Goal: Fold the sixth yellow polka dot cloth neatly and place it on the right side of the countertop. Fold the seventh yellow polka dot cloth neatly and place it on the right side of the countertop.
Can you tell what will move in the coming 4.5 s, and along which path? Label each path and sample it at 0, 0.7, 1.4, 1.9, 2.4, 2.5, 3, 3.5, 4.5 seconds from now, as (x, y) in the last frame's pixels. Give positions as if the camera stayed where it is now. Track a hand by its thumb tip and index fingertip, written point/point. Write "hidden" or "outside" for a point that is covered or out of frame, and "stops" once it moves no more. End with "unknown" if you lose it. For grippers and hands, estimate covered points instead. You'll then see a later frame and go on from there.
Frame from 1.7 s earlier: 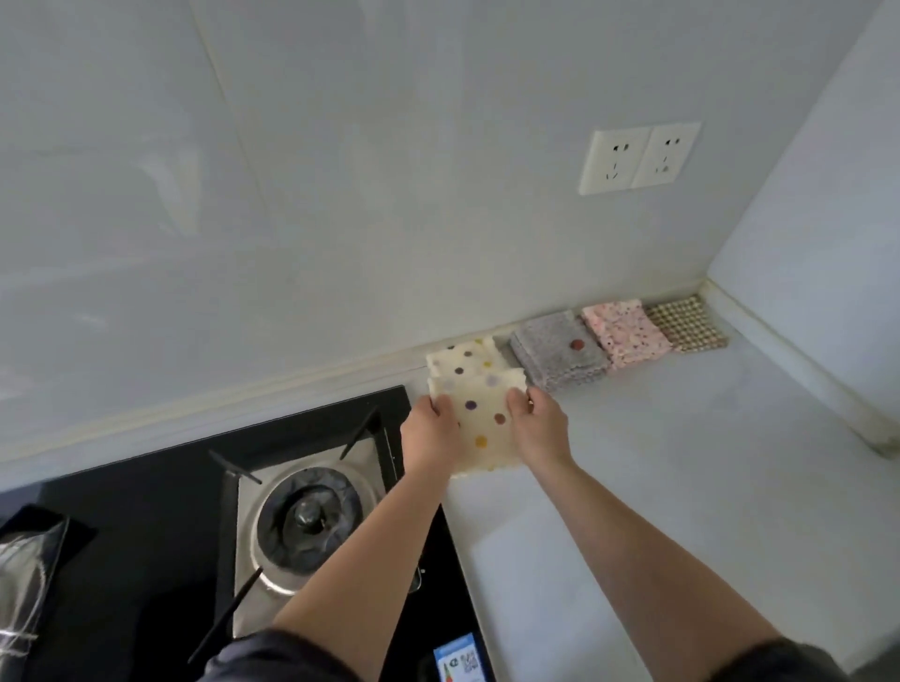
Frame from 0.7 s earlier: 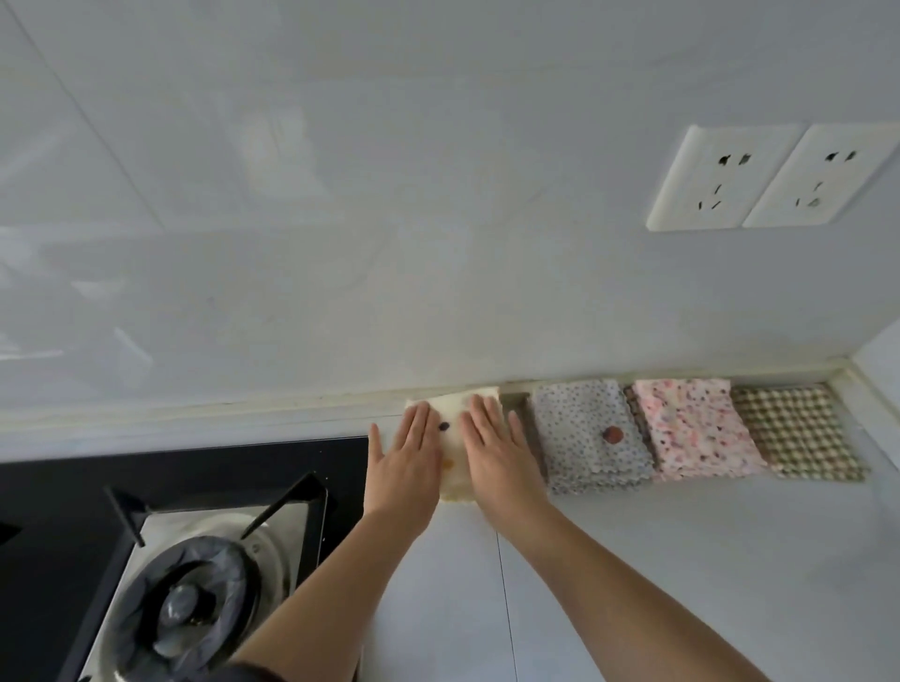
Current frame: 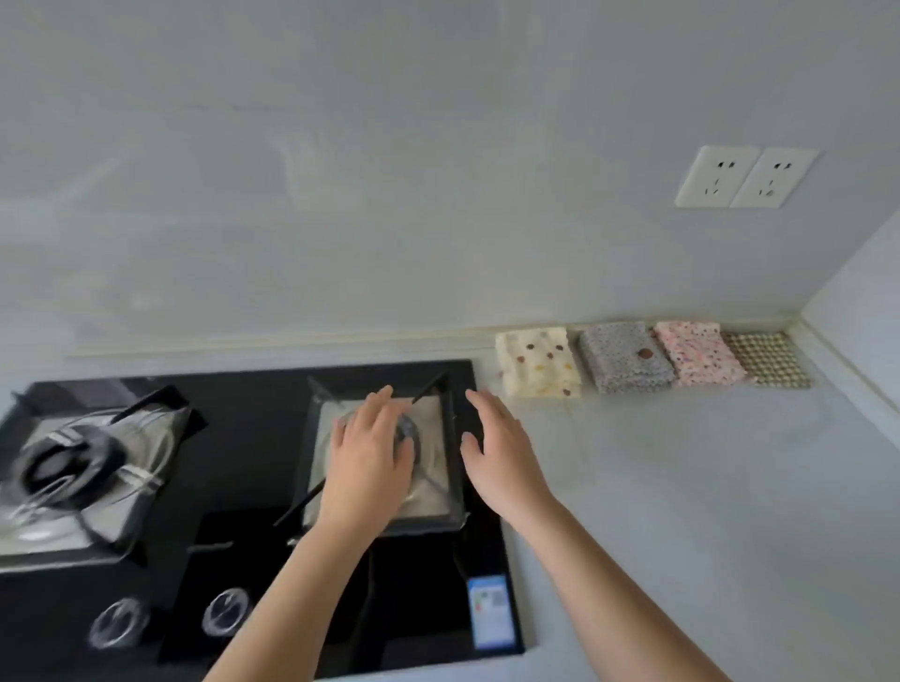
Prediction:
left hand: (406, 437)/(412, 401) outside outside outside outside outside outside outside outside
right hand: (468, 428)/(468, 385) outside outside outside outside outside outside outside outside

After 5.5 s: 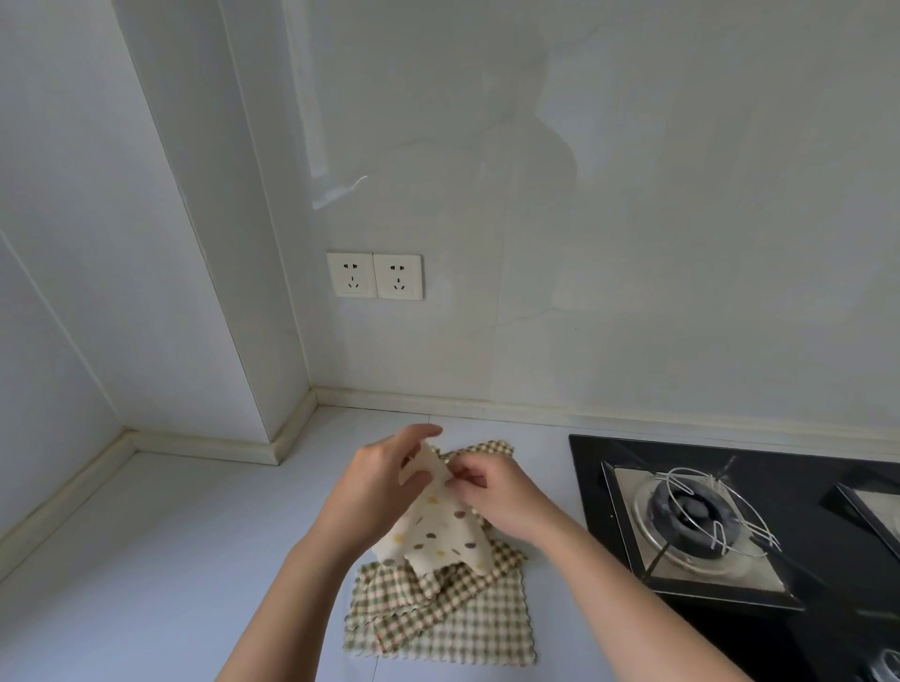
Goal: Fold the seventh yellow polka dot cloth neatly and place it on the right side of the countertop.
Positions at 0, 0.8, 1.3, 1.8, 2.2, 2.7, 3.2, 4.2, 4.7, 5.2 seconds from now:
pale yellow polka dot cloth: (436, 520) (468, 506) (434, 524) (439, 520) (442, 523) (442, 521) (449, 464) (452, 494) stops
left hand: (428, 472)/(440, 429) (449, 490)/(439, 493) (435, 467)/(432, 465) (416, 468)/(411, 464) (421, 483)/(391, 477) (406, 459)/(402, 445) (439, 447)/(437, 459) (410, 457)/(431, 459) (412, 447)/(429, 450) (414, 451)/(417, 475)
right hand: (446, 480)/(434, 476) (494, 459)/(483, 460) (470, 465)/(457, 455) (483, 450)/(483, 455) (477, 457)/(485, 458) (477, 451)/(485, 448) (485, 395)/(476, 404) (490, 452)/(471, 447) (484, 452)/(462, 450) (486, 450)/(475, 463)

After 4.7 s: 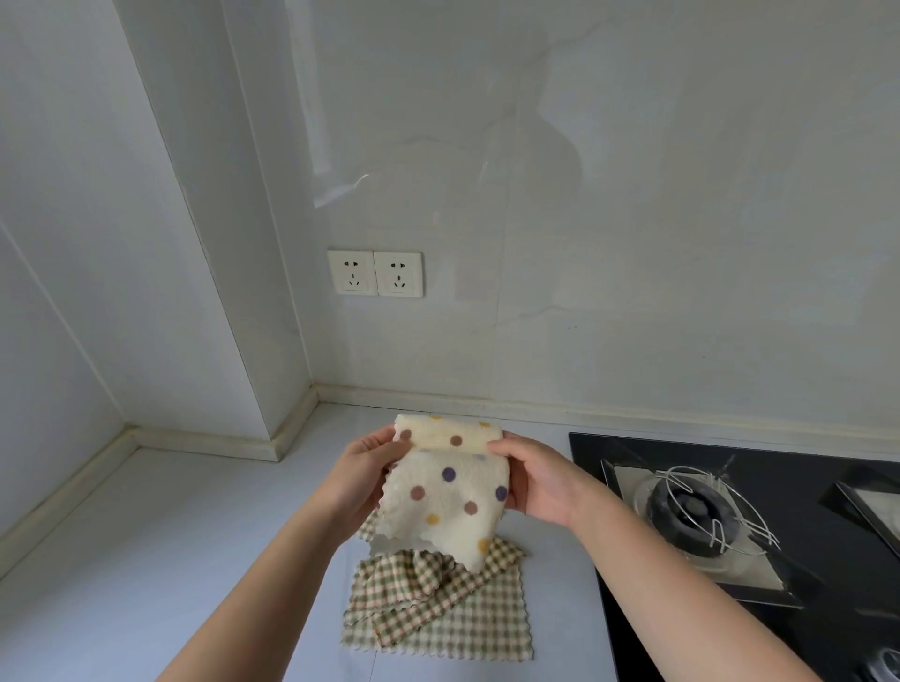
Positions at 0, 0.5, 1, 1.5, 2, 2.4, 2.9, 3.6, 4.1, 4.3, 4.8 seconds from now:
pale yellow polka dot cloth: (444, 488) (446, 488) (447, 479) (461, 500) (438, 499) (444, 494) (456, 496) (447, 462) (480, 463) (474, 450) (471, 455)
left hand: (411, 444)/(428, 446) (413, 447)/(415, 471) (421, 459)/(428, 452) (438, 486)/(442, 470) (439, 478)/(441, 469) (432, 486)/(428, 476) (411, 499)/(419, 479) (406, 428)/(417, 426) (444, 474)/(436, 468) (440, 439)/(435, 441) (481, 510)/(466, 444)
right hand: (482, 449)/(461, 446) (485, 447)/(473, 460) (462, 469)/(456, 433) (480, 456)/(484, 451) (469, 477)/(455, 465) (478, 466)/(483, 472) (486, 465)/(495, 466) (497, 444)/(489, 437) (496, 417)/(489, 421) (502, 409)/(490, 409) (494, 424)/(482, 423)

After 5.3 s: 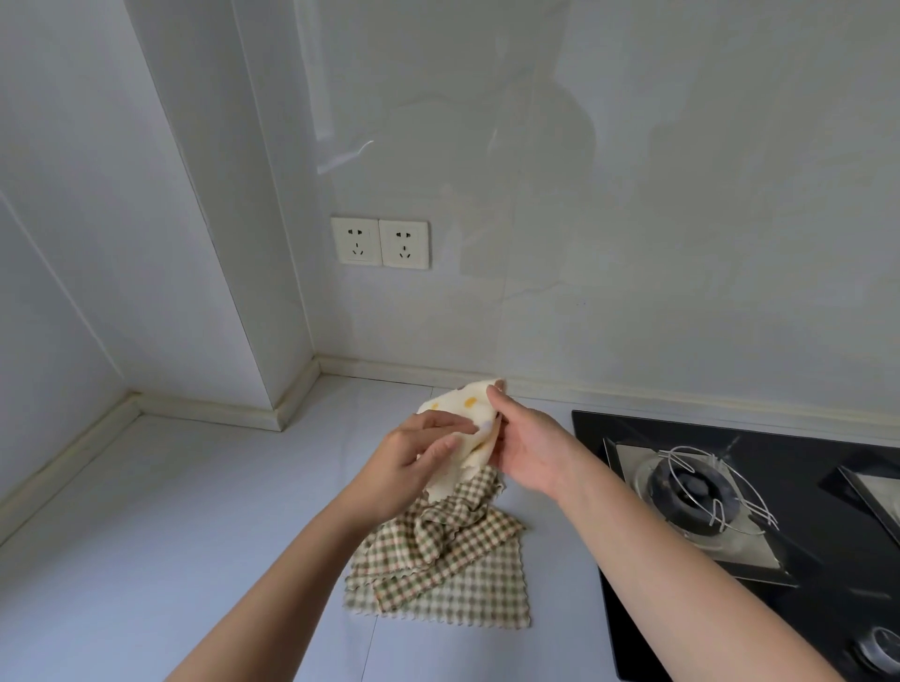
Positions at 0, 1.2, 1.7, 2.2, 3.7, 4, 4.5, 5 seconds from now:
pale yellow polka dot cloth: (465, 429) (458, 449) (440, 429) (437, 454) (461, 441) (472, 426) (477, 450) (438, 493)
left hand: (459, 434)/(477, 430) (433, 413)/(443, 417) (382, 358)/(383, 372) (387, 341)/(414, 376) (420, 378)/(403, 377) (471, 407)/(474, 413) (465, 437)/(463, 417) (431, 445)/(449, 444)
right hand: (482, 387)/(454, 403) (482, 424)/(469, 431) (503, 423)/(494, 427) (465, 446)/(442, 444) (488, 382)/(510, 411) (487, 366)/(476, 392) (508, 369)/(471, 394) (495, 448)/(487, 443)

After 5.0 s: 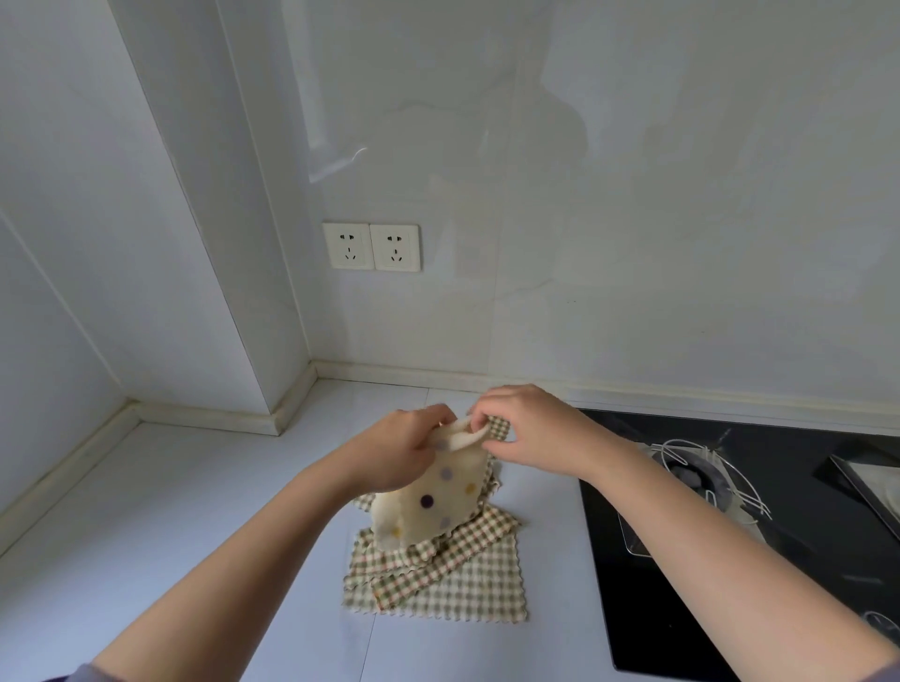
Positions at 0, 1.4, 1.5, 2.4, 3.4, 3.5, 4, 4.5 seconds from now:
pale yellow polka dot cloth: (430, 488) (457, 458) (463, 455) (496, 387) outside outside outside outside
left hand: (422, 441)/(440, 440) (426, 439)/(412, 434) (429, 437)/(408, 427) (450, 372)/(464, 371) outside outside outside outside
right hand: (485, 442)/(477, 438) (490, 427)/(530, 418) (492, 424)/(535, 414) (532, 385)/(542, 382) outside outside outside outside

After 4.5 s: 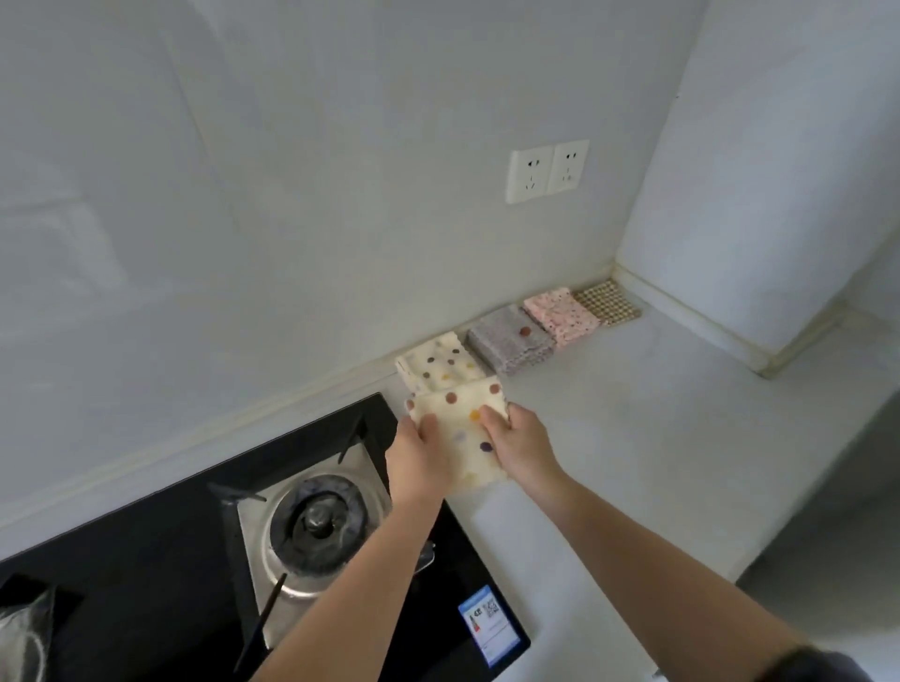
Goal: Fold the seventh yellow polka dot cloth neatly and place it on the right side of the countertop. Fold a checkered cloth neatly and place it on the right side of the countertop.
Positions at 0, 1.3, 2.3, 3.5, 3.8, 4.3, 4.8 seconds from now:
pale yellow polka dot cloth: (461, 429) (450, 345) (339, 556) hidden hidden hidden hidden
left hand: (423, 414)/(432, 434) (441, 368)/(419, 355) outside outside outside unknown
right hand: (483, 406)/(487, 431) (444, 377)/(442, 370) outside outside outside unknown

